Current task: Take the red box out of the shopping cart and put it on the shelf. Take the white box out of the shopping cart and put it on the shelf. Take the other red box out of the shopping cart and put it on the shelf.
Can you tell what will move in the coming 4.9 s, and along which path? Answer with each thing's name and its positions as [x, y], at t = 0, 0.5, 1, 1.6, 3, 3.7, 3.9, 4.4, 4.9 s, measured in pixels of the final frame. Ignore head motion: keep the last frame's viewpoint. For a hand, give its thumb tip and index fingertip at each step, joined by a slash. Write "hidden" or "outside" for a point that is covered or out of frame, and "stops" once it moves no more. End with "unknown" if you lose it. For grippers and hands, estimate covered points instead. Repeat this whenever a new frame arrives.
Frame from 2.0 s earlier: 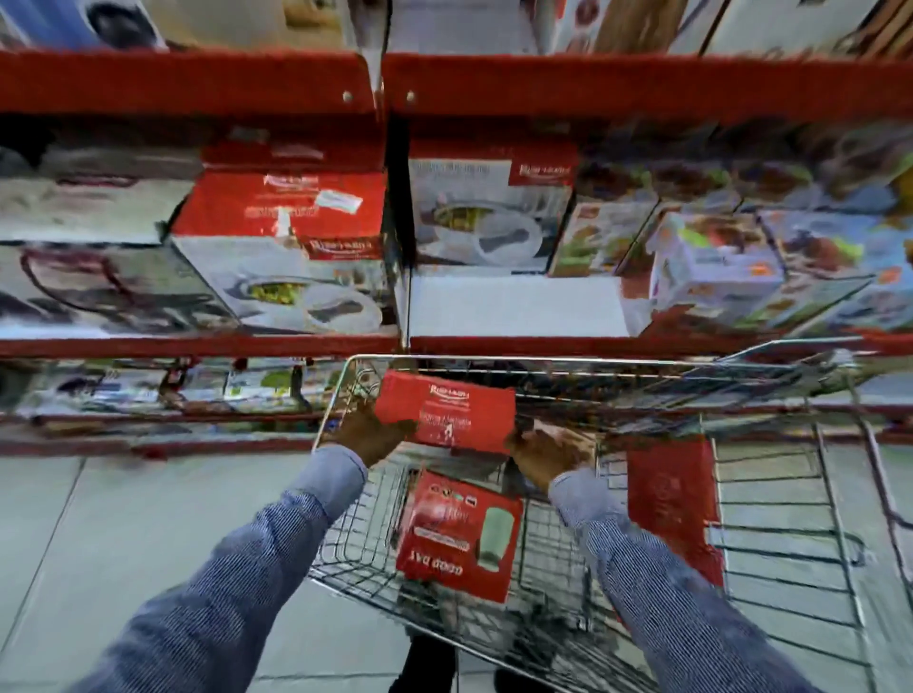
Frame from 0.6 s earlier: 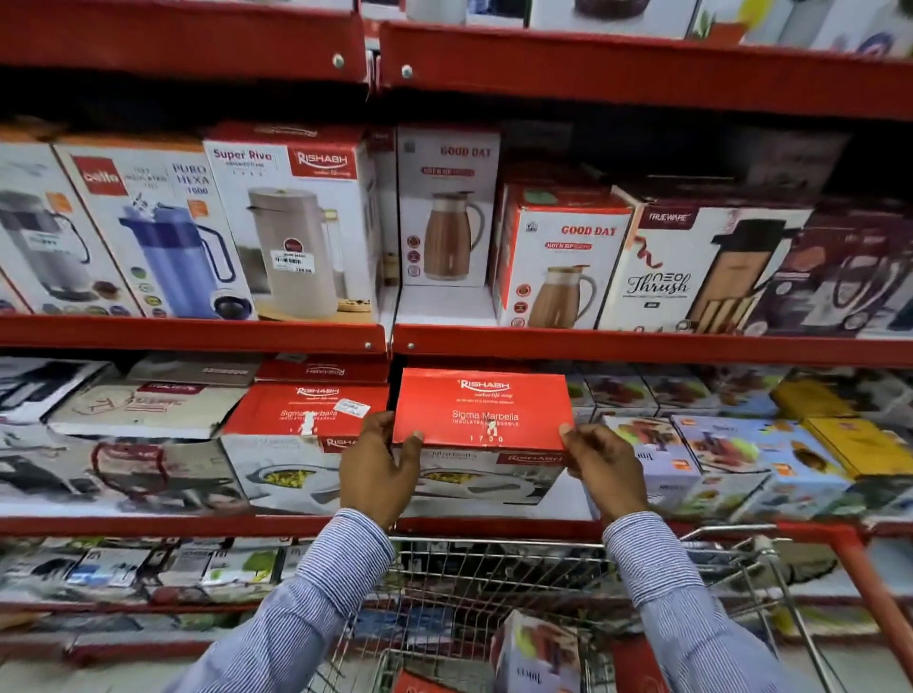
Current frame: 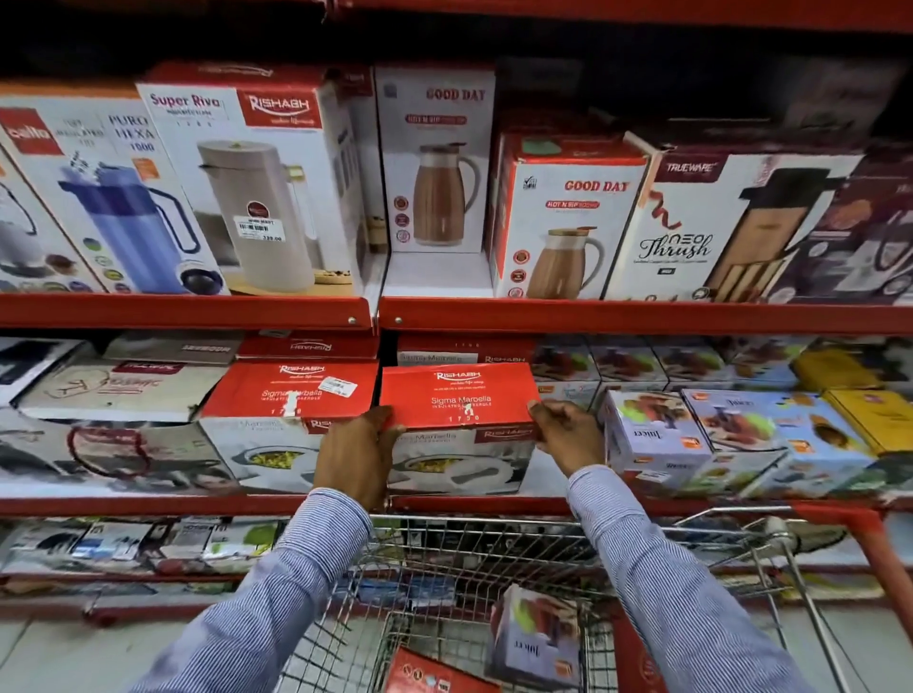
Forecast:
small white juicer box: [535, 639] [535, 639] [546, 634] [589, 612] [580, 443] [577, 436] stops
red-topped Good Day flask box: [435, 676] [435, 676] [435, 676] [435, 676] [435, 676] [435, 676] outside [432, 664] [442, 483]
left hand: [401, 421]/[393, 415] [468, 515]/[471, 515] [549, 625]/[518, 634] [566, 582]/[553, 594] [559, 470]/[552, 437] [483, 592]/[465, 567] [421, 668]/[357, 660] [411, 655]/[393, 644] [366, 431]/[372, 402]
right hand: [532, 399]/[534, 414] [575, 485]/[569, 472] [565, 633]/[569, 645] [622, 583]/[618, 588] [631, 456]/[625, 433] [562, 577]/[562, 565] [500, 676]/outside [490, 635]/[473, 665] [547, 420]/[521, 415]

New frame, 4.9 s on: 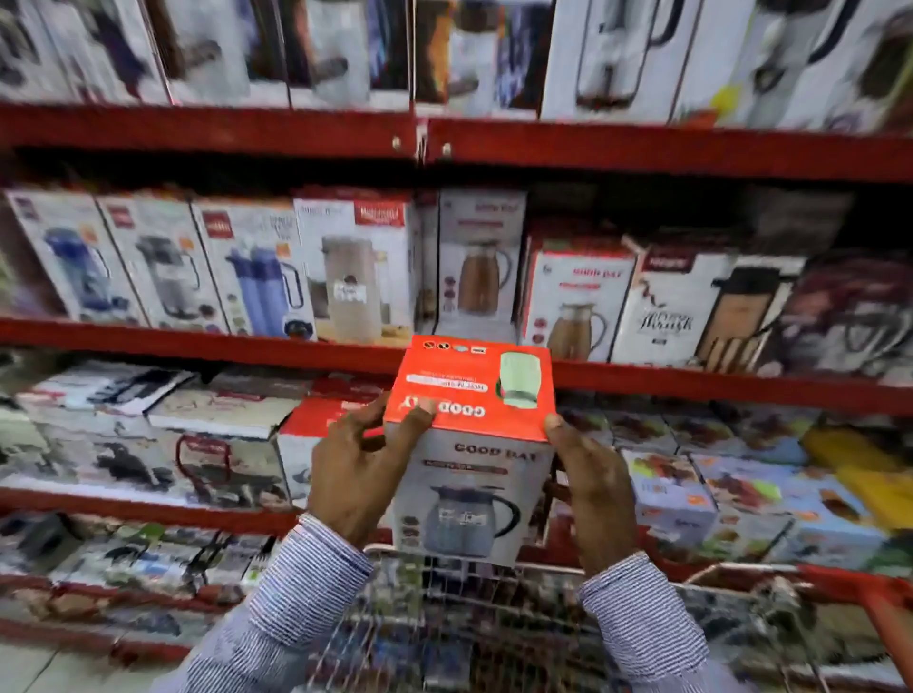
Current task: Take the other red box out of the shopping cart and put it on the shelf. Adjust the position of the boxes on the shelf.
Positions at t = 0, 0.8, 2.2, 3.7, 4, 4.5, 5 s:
red-topped Good Day flask box: [469, 446] [459, 205] [469, 259] [475, 271] stops
left hand: [425, 402]/[426, 396] [431, 218]/[418, 204] [440, 295]/[424, 271] [422, 449]/[417, 444] [423, 452]/[417, 445] [429, 459]/[419, 447] [527, 516]/[531, 510]
right hand: [542, 414]/[528, 418] [539, 227]/[530, 208] [520, 216]/[524, 243] [551, 451]/[544, 453] [550, 454]/[541, 454] [552, 452]/[540, 457] [595, 498]/[601, 437]

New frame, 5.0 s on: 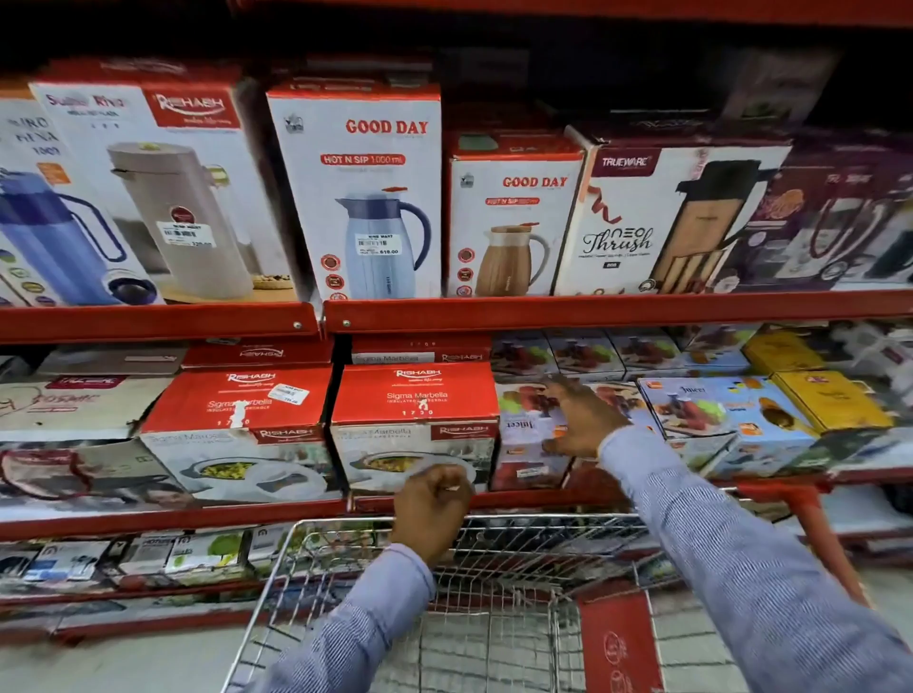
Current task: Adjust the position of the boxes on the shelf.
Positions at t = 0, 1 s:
left hand: [468, 488]/[471, 479] [528, 486]/[513, 472]
right hand: [542, 451]/[546, 379] [561, 459]/[551, 386]

